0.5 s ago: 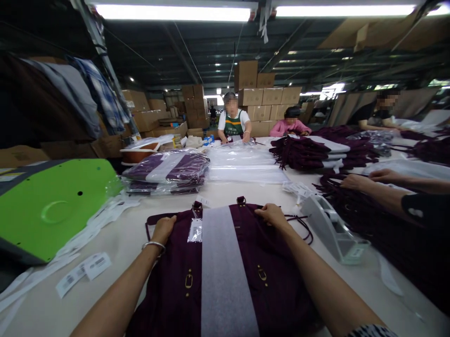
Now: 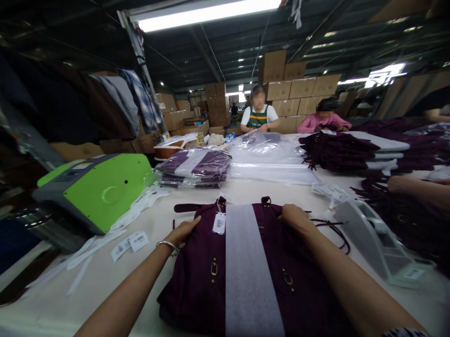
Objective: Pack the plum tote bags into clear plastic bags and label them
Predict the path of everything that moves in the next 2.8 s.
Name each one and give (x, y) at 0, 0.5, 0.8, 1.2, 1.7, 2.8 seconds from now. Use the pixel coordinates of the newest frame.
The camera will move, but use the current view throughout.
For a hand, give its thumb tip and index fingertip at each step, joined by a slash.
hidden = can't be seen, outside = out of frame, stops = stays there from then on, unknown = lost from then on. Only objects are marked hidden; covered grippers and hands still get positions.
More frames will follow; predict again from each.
plum tote bag with white wrap band: (247, 262) (242, 255) (245, 255) (243, 255) stops
left hand: (204, 216)/(200, 231) (197, 216)/(196, 217) (195, 214)/(192, 218) (177, 255)/(176, 241) (170, 237)/(173, 217) (202, 269)/(210, 261)
right hand: (281, 218)/(283, 214) (293, 212)/(290, 213) (290, 211)/(290, 212) (288, 210)/(290, 212) (288, 209)/(288, 212) (304, 247)/(309, 233)

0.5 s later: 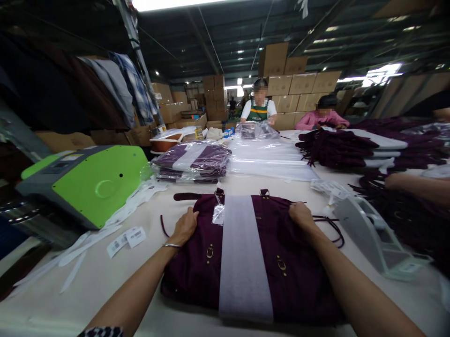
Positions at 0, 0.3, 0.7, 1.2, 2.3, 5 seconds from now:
plum tote bag with white wrap band: (243, 251) (245, 250) (244, 251) (241, 248) (242, 251) (236, 267)
left hand: (197, 212)/(196, 213) (195, 209)/(191, 214) (177, 252)/(175, 237) (171, 234)/(174, 213) (203, 265)/(210, 257) (243, 210)/(251, 189)
right hand: (293, 208)/(290, 209) (291, 207)/(290, 208) (288, 206)/(290, 208) (289, 205)/(288, 208) (306, 242)/(310, 229) outside/(214, 335)

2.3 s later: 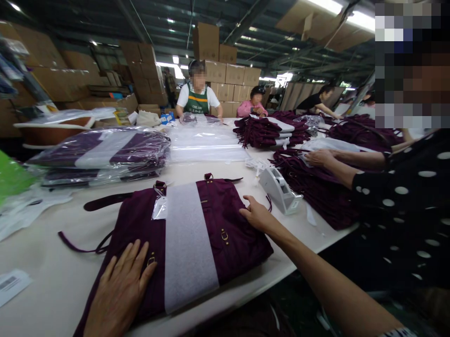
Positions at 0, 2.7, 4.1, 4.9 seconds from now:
plum tote bag with white wrap band: (188, 239) (178, 258) (186, 228) (176, 243)
left hand: (142, 273)/(153, 259) (184, 198)/(190, 175) (143, 198)/(143, 197) (75, 171)/(80, 172)
right hand: (241, 210)/(243, 199) outside (235, 204)/(237, 200) (250, 191)/(238, 201)

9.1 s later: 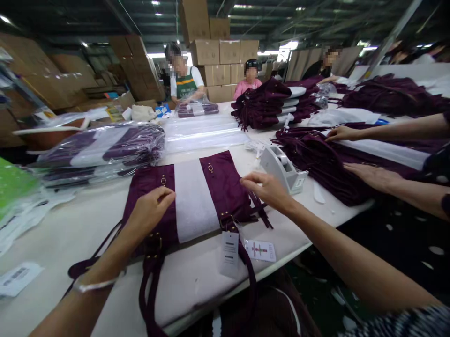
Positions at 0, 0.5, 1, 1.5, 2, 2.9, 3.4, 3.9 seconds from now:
left hand: (176, 197)/(175, 198) (227, 249)/(221, 249) (203, 228)/(204, 228) (214, 186)/(211, 174) (216, 186)/(214, 178) (186, 208)/(186, 194) (145, 219)/(133, 226) (124, 209)/(133, 217)
right hand: (242, 184)/(240, 184) (261, 257)/(260, 249) (281, 256)/(272, 256) (239, 180)/(235, 168) (216, 185)/(221, 174) (222, 193)/(221, 188) (199, 177)/(204, 170) (202, 181)/(207, 174)

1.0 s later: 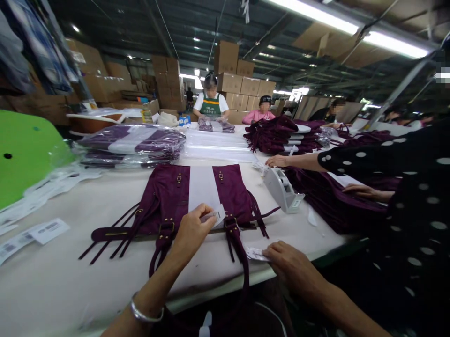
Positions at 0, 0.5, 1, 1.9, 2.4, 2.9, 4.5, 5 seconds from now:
left hand: (215, 218)/(215, 219) (225, 189)/(224, 179) (224, 191)/(223, 185) (197, 203)/(198, 192) (162, 205)/(151, 208) (149, 192)/(152, 201) (159, 200)/(161, 188) (159, 198)/(162, 189)
right hand: (273, 260)/(265, 260) (248, 186)/(246, 177) (226, 189)/(231, 182) (228, 198)/(227, 194) (210, 181)/(215, 176) (211, 185)/(216, 181) unknown

